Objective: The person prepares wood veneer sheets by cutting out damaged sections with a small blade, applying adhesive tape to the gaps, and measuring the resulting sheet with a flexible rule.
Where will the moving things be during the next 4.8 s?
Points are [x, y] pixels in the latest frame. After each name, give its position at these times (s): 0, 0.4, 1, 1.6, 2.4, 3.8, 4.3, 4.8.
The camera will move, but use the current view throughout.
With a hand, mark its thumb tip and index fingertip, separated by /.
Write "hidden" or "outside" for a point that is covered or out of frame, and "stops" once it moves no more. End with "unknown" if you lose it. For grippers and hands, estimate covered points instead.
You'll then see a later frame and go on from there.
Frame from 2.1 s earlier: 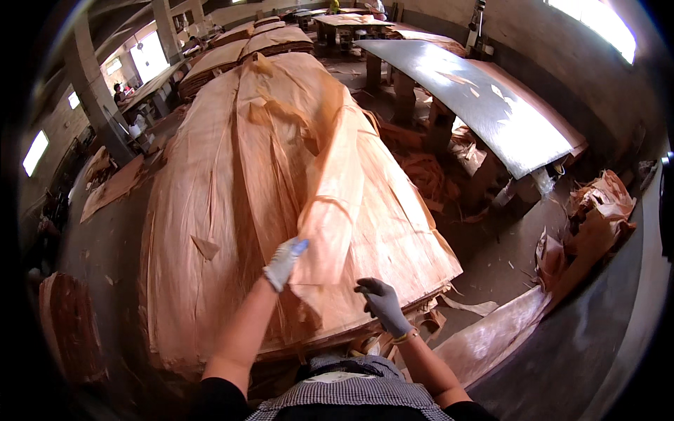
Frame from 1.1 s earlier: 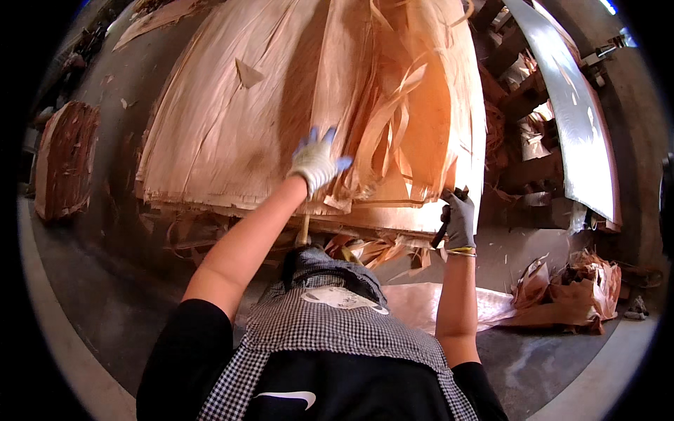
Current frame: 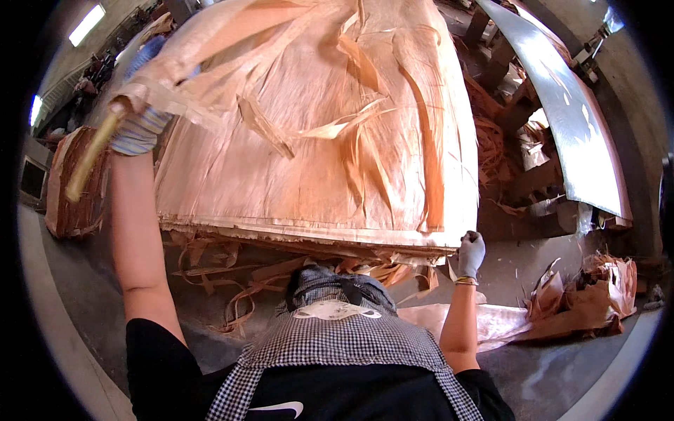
large torn wood veneer sheet: [242, 53] [346, 98] [383, 110] [361, 104] [293, 88] [254, 116] [228, 107] [238, 111]
long wooden stick: [95, 153] [380, 248] [499, 253] [429, 277] [291, 287] [219, 261] hidden hidden
small dark blade: [428, 261] [427, 267] [466, 261] [407, 272] hidden hidden hidden [285, 279]
left hand: [136, 66]/[163, 46] [378, 150]/[386, 121] [355, 205]/[339, 175] [355, 221]/[346, 203] [303, 181]/[315, 177] [253, 200]/[262, 191] [178, 189]/[188, 188] [234, 198]/[240, 200]
right hand: [464, 233]/[463, 233] [441, 225]/[432, 211] [497, 207]/[491, 195] [427, 201]/[424, 190] [290, 217]/[312, 186] [247, 237]/[250, 228] [223, 268]/[221, 261] [296, 249]/[295, 251]

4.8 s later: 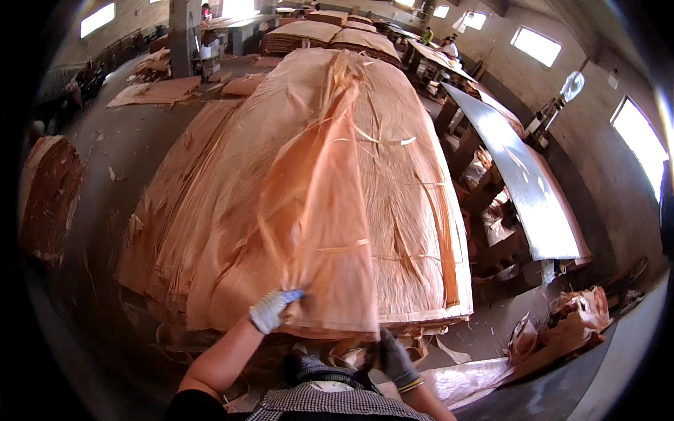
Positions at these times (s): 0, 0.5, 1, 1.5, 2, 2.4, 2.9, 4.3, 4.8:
large torn wood veneer sheet: [311, 205] [353, 223] [425, 241] [482, 243] [519, 224] [532, 212] [535, 202] [528, 202] [527, 200]
small dark blade: [370, 358] [456, 387] hidden hidden hidden hidden hidden hidden hidden
left hand: [301, 291]/[306, 292] [383, 342]/[384, 344] [507, 360]/[506, 361] [564, 341]/[563, 344] [577, 312]/[576, 316] [574, 281]/[573, 285] [569, 256]/[568, 261] [547, 255]/[541, 257] [561, 235]/[560, 234]
right hand: [379, 332]/[375, 334] [452, 354]/[453, 354] [515, 382]/[515, 378] [570, 359]/[575, 352] [584, 318]/[587, 314] [580, 290]/[582, 287] [577, 265]/[578, 263] [561, 265]/[560, 265] [560, 262]/[559, 262]

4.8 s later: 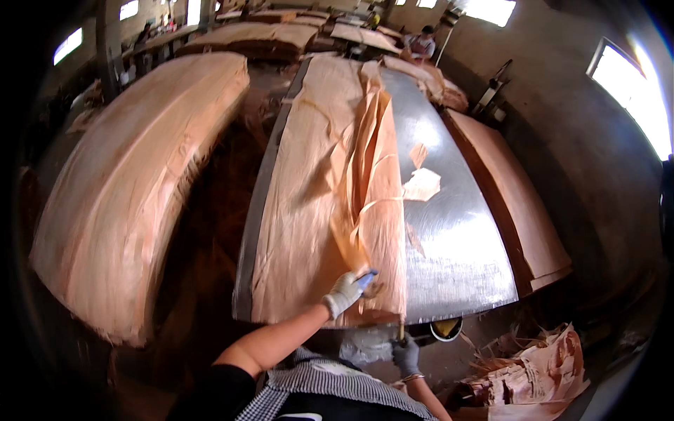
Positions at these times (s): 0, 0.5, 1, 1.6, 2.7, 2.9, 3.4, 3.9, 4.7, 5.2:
large torn wood veneer sheet: [335, 189] [325, 218] [324, 204] [328, 187] stops
small dark blade: hidden hidden hidden hidden [447, 360] [453, 328] hidden hidden hidden [253, 146]
strip of adhesive tape: hidden hidden hidden hidden hidden [436, 332] hidden hidden hidden [214, 164]
left hand: [371, 278]/[376, 275] [434, 335]/[427, 321] [312, 321]/[297, 303] [326, 366]/[327, 357] [436, 356]/[434, 344] [436, 336]/[430, 334] [433, 339]/[434, 330] [343, 383]/[341, 379] [171, 266]/[174, 273] [193, 170]/[195, 176]
right hand: [392, 338]/[396, 335] [413, 332]/[411, 326] [395, 320]/[396, 310] [409, 366]/[408, 361] [447, 339]/[443, 342] [443, 331]/[443, 332] [506, 362]/[506, 362] [352, 372]/[351, 371] [173, 257]/[171, 260] [247, 147]/[245, 148]

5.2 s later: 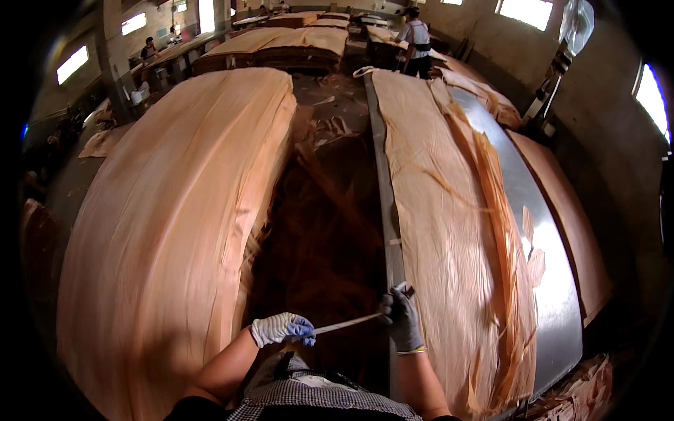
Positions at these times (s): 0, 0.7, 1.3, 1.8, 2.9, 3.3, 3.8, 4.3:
small dark blade: [406, 293] [389, 165] [370, 109] hidden hidden hidden [384, 80] [377, 93]
strip of adhesive tape: [348, 323] [390, 175] [372, 114] [373, 101] [367, 80] [365, 74] [376, 77] [368, 85]
left hand: [309, 331]/[314, 338] [324, 169]/[324, 173] [316, 115]/[314, 118] [350, 90]/[351, 90] [375, 63]/[377, 66] [377, 64]/[379, 69] [371, 70]/[373, 70] [363, 77]/[369, 78]
right hand: [396, 293]/[394, 295] [388, 150]/[386, 151] [372, 105]/[370, 107] [376, 98]/[375, 99] [365, 65]/[364, 67] [362, 72]/[361, 74] [373, 81]/[374, 82] [369, 95]/[370, 96]

